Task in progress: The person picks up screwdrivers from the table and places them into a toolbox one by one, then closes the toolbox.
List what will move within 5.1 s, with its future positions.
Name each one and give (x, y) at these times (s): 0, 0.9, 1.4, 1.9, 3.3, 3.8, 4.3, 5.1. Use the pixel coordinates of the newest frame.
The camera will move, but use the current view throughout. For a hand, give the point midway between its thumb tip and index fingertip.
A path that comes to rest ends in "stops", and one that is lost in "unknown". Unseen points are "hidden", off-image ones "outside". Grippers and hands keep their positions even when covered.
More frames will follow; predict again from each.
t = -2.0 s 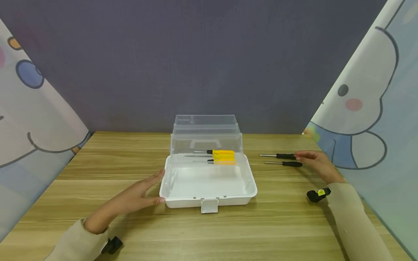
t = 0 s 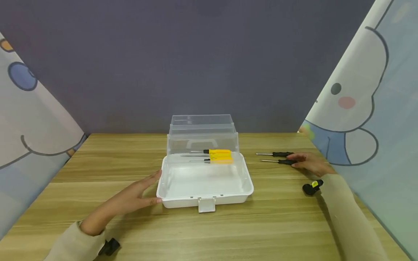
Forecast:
black-handled screwdriver: (281, 162) (281, 162) (280, 161) (280, 160) (277, 155) (275, 148) (268, 145) (254, 143)
right hand: (293, 163) (291, 164) (292, 163) (291, 161) (290, 155) (290, 149) (282, 146) (266, 143)

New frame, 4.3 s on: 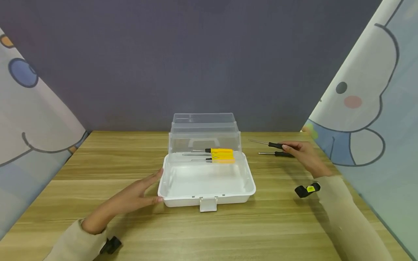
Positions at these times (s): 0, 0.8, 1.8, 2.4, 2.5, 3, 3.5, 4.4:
black-handled screwdriver: (271, 144) (256, 143) (239, 140) (232, 141) (230, 141) (221, 142) (216, 143) (214, 146)
right hand: (285, 146) (269, 143) (250, 140) (242, 140) (240, 139) (230, 140) (224, 141) (222, 145)

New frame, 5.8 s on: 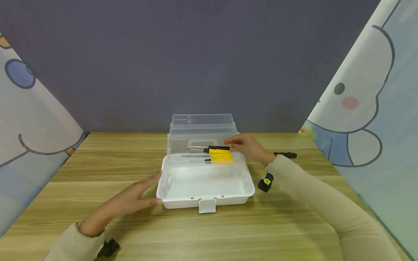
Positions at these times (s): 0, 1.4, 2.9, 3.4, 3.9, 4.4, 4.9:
right hand: (226, 145) (254, 150) (283, 151) (286, 151) (289, 152) (290, 155) (289, 156)

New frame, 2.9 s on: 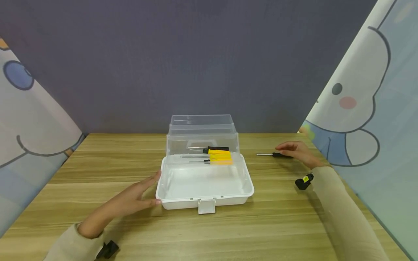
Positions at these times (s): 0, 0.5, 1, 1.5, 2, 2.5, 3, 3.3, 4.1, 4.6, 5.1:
black-handled screwdriver: (276, 155) (276, 155) (276, 155) (276, 155) (276, 155) (276, 155) (275, 155) (276, 155) (272, 154) (270, 150) (270, 146)
right hand: (282, 151) (285, 151) (288, 152) (289, 155) (288, 156) (289, 157) (289, 158) (290, 157) (286, 155) (285, 153) (285, 151)

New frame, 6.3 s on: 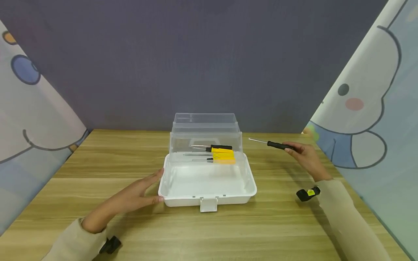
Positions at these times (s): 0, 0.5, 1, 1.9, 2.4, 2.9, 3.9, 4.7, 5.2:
black-handled screwdriver: (271, 144) (268, 144) (260, 145) (240, 146) (230, 146) (223, 146) (213, 148) stops
right hand: (287, 147) (286, 147) (278, 146) (256, 147) (245, 147) (237, 145) (227, 147) (225, 150) (225, 151)

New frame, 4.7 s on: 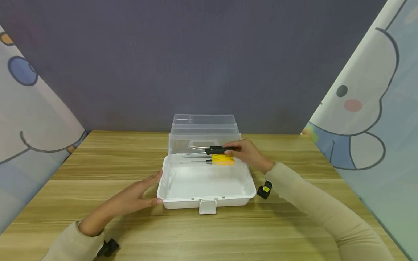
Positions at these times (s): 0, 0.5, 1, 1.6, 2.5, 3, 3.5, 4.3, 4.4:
right hand: (224, 151) (224, 153) (228, 152) (246, 147) (247, 154) (243, 155) stops

